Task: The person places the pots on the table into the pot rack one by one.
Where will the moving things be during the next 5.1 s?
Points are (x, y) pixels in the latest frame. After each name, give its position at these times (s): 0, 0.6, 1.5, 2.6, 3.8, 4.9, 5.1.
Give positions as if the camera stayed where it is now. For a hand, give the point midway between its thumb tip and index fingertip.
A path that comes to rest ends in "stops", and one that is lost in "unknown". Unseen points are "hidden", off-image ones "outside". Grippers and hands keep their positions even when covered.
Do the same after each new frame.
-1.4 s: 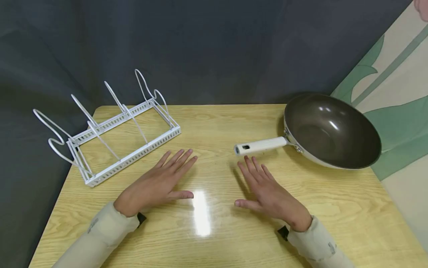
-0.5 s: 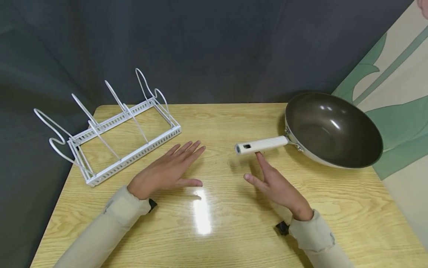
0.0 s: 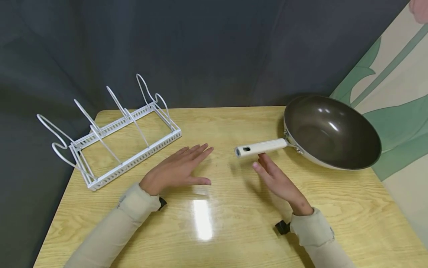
left hand: (215, 164) (220, 158) (231, 154) (254, 149) (263, 156) (263, 157) (262, 160)
right hand: (261, 154) (279, 143) (285, 136) (288, 131) (288, 127) (288, 136) (289, 141)

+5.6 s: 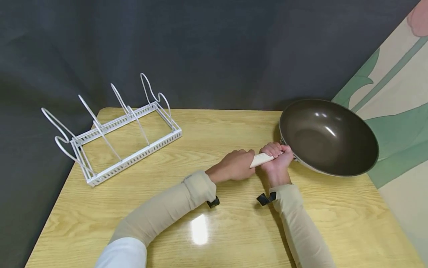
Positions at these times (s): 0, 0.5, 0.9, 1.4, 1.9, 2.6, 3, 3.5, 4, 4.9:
white wok with dark interior: (328, 138) (327, 135) (342, 125) (346, 102) (344, 86) (327, 70) (315, 59) (295, 50) (270, 43) (196, 45)
left hand: (258, 166) (255, 167) (256, 168) (256, 170) (255, 169) (244, 171) (238, 172) (229, 173) (218, 173) (200, 179)
right hand: (286, 149) (282, 149) (286, 147) (284, 143) (279, 139) (262, 136) (253, 136) (236, 135) (219, 134) (184, 137)

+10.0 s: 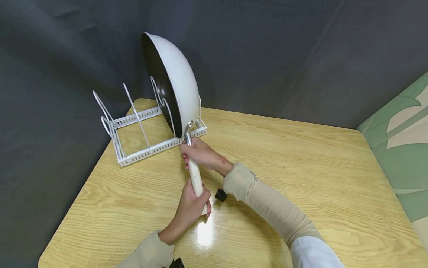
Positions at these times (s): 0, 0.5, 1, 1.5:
left hand: (212, 188) (212, 188) (212, 185) (209, 180)

